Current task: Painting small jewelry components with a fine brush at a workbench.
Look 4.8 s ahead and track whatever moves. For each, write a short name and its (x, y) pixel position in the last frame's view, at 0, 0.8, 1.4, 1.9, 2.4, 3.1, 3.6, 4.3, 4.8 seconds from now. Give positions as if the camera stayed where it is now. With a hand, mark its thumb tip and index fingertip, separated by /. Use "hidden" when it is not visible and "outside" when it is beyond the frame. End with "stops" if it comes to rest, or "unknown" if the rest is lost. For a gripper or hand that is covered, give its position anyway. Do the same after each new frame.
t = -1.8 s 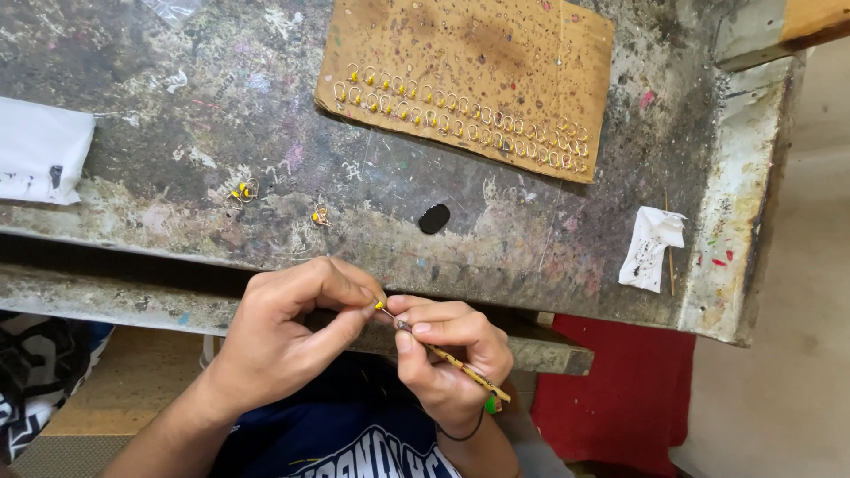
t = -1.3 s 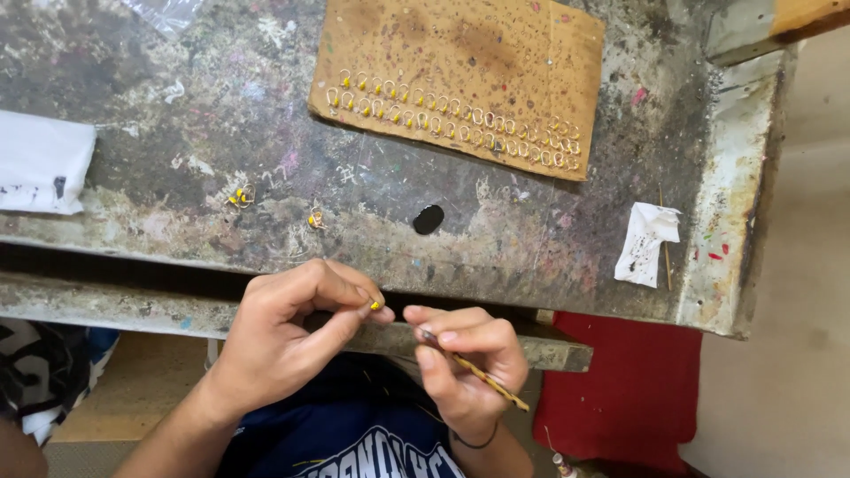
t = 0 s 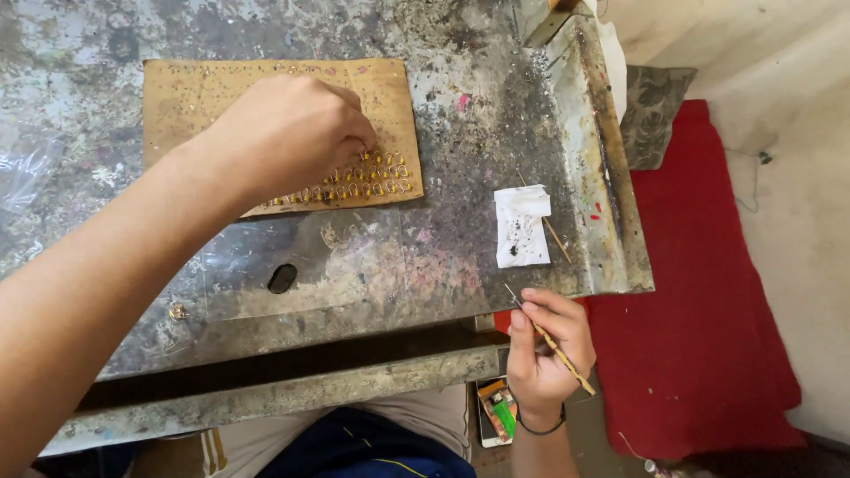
fine paintbrush with yellow handle: (551, 343) (560, 349) (556, 358) (458, 393) (430, 395) (415, 411) (199, 362) (213, 338) (192, 345)
small yellow and gold earring: (175, 311) (175, 311) (175, 311) hidden hidden (172, 315) (147, 330) (151, 329) (132, 327)
small yellow and gold earring: (179, 312) (179, 312) (179, 312) hidden hidden hidden (190, 320) (197, 312) (183, 312)
left hand: (358, 136)/(368, 147) (356, 132)/(340, 155) (307, 123)/(295, 148) (165, 325)/(160, 310) (162, 308)/(156, 312) (156, 325)/(147, 315) (125, 341)/(125, 338) (124, 353)/(116, 348) (117, 346)/(112, 345)
right hand: (519, 315)/(527, 309) (528, 323)/(536, 318) (524, 338)/(533, 321) (420, 379)/(423, 365) (391, 378)/(393, 365) (381, 379)/(368, 366) (132, 349)/(121, 335) (140, 332)/(149, 325) (117, 343)/(129, 335)

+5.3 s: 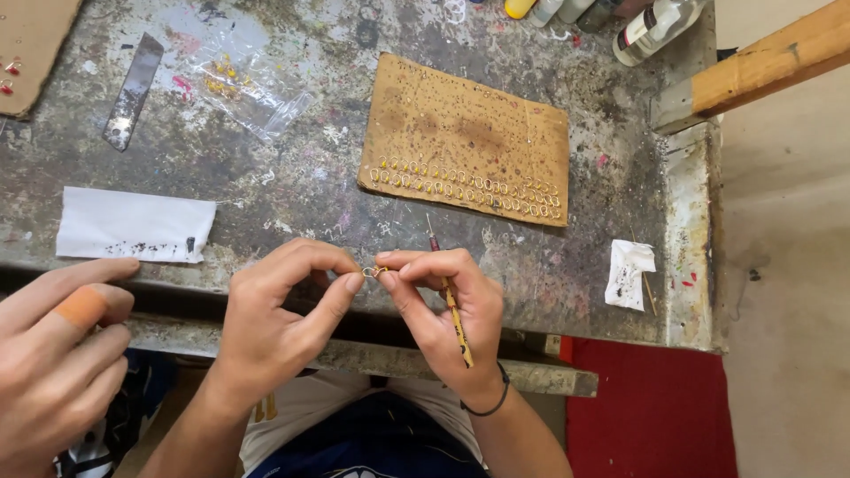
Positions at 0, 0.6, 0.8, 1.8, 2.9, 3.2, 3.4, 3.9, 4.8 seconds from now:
fine paintbrush with yellow handle: (450, 297) (452, 305) (450, 314) (412, 287) (447, 269) (412, 264) (411, 269) (552, 308) (513, 287)
small yellow and gold earring: (368, 272) (369, 273) (374, 279) (343, 265) hidden hidden hidden (390, 333) (406, 330)
small yellow and gold earring: (377, 271) (376, 275) (378, 280) (350, 263) (375, 256) stops
left hand: (357, 275)/(354, 280) (364, 283)/(366, 263) (364, 282)/(366, 279) (338, 268)/(334, 266) (353, 268)/(354, 271) (348, 261)/(344, 262) (340, 271)/(337, 273) (380, 334)/(388, 335) (398, 333)/(400, 339)
right hand: (384, 279)/(406, 278) (383, 284)/(406, 283) (379, 290)/(406, 291) (363, 271)/(364, 261) (390, 260)/(406, 260) (378, 256)/(385, 254) (375, 255)/(382, 253) (528, 294)/(529, 292) (490, 274)/(489, 274)

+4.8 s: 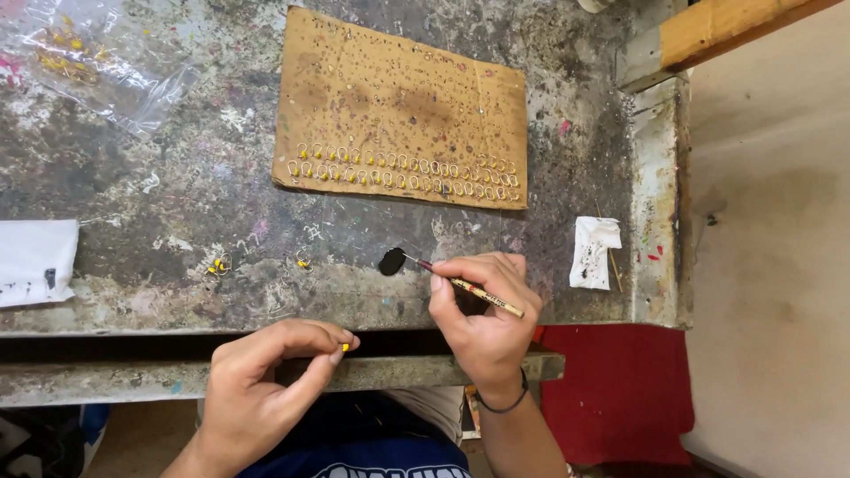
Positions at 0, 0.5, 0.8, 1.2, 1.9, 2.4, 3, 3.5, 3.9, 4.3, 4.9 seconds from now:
fine paintbrush with yellow handle: (465, 285) (465, 285) (478, 285) (448, 376) (429, 376) stops
right hand: (439, 272)/(437, 273) (437, 272)/(436, 272) (451, 274)/(452, 273) (427, 368)/(428, 361) (385, 357)/(407, 364) stops

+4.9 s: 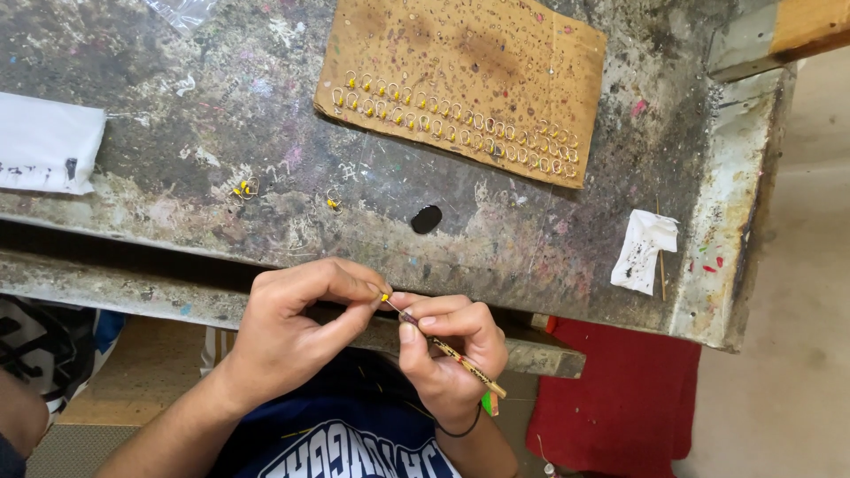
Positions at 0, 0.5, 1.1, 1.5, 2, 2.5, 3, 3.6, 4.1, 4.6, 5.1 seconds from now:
fine paintbrush with yellow handle: (448, 349) (520, 283) (503, 261) (516, 368) (454, 349) (451, 348) (451, 347) (451, 347) (455, 347) (519, 302) (502, 264)
right hand: (406, 322)/(429, 331) (485, 253)/(484, 254) (472, 238)/(469, 235) (476, 332)/(483, 328) (409, 323)/(430, 334) (405, 322)/(425, 330) (404, 321)/(424, 329) (405, 320)/(425, 329) (413, 323)/(433, 328) (482, 267)/(483, 271) (471, 239)/(469, 238)

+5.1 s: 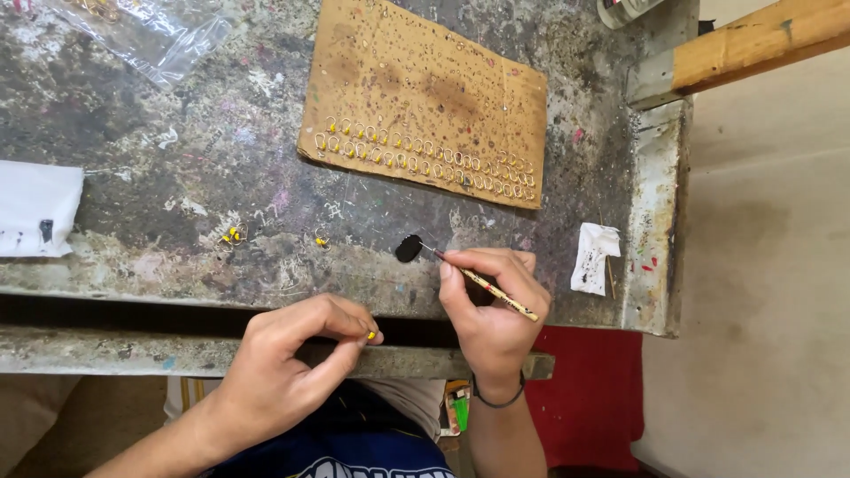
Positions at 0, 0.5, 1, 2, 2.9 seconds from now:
fine paintbrush with yellow handle: (479, 281) (512, 355) (436, 373) stops
right hand: (449, 261)/(448, 261) (466, 323)/(475, 321) (394, 354)/(415, 358) (389, 351)/(408, 355) (390, 352)/(408, 356)

